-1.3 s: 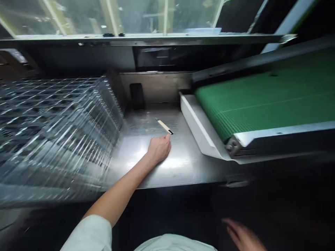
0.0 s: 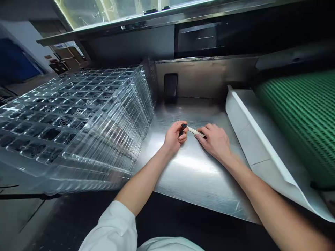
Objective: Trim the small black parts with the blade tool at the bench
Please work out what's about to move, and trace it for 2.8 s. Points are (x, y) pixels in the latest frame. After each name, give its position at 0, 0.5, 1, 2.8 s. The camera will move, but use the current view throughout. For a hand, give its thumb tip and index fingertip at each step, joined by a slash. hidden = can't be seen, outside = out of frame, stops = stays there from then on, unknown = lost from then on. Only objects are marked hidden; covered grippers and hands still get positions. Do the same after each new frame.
cream-handled blade tool: (195, 132) (199, 124) (210, 129) (207, 125)
small black plastic part: (182, 129) (186, 127) (191, 130) (197, 129)
left hand: (183, 123)/(185, 123) (188, 123)/(189, 122) (193, 125)/(195, 123) (196, 131)/(202, 125)
right hand: (196, 134)/(198, 134) (204, 128)/(205, 127) (202, 129)/(200, 129) (196, 132)/(197, 132)

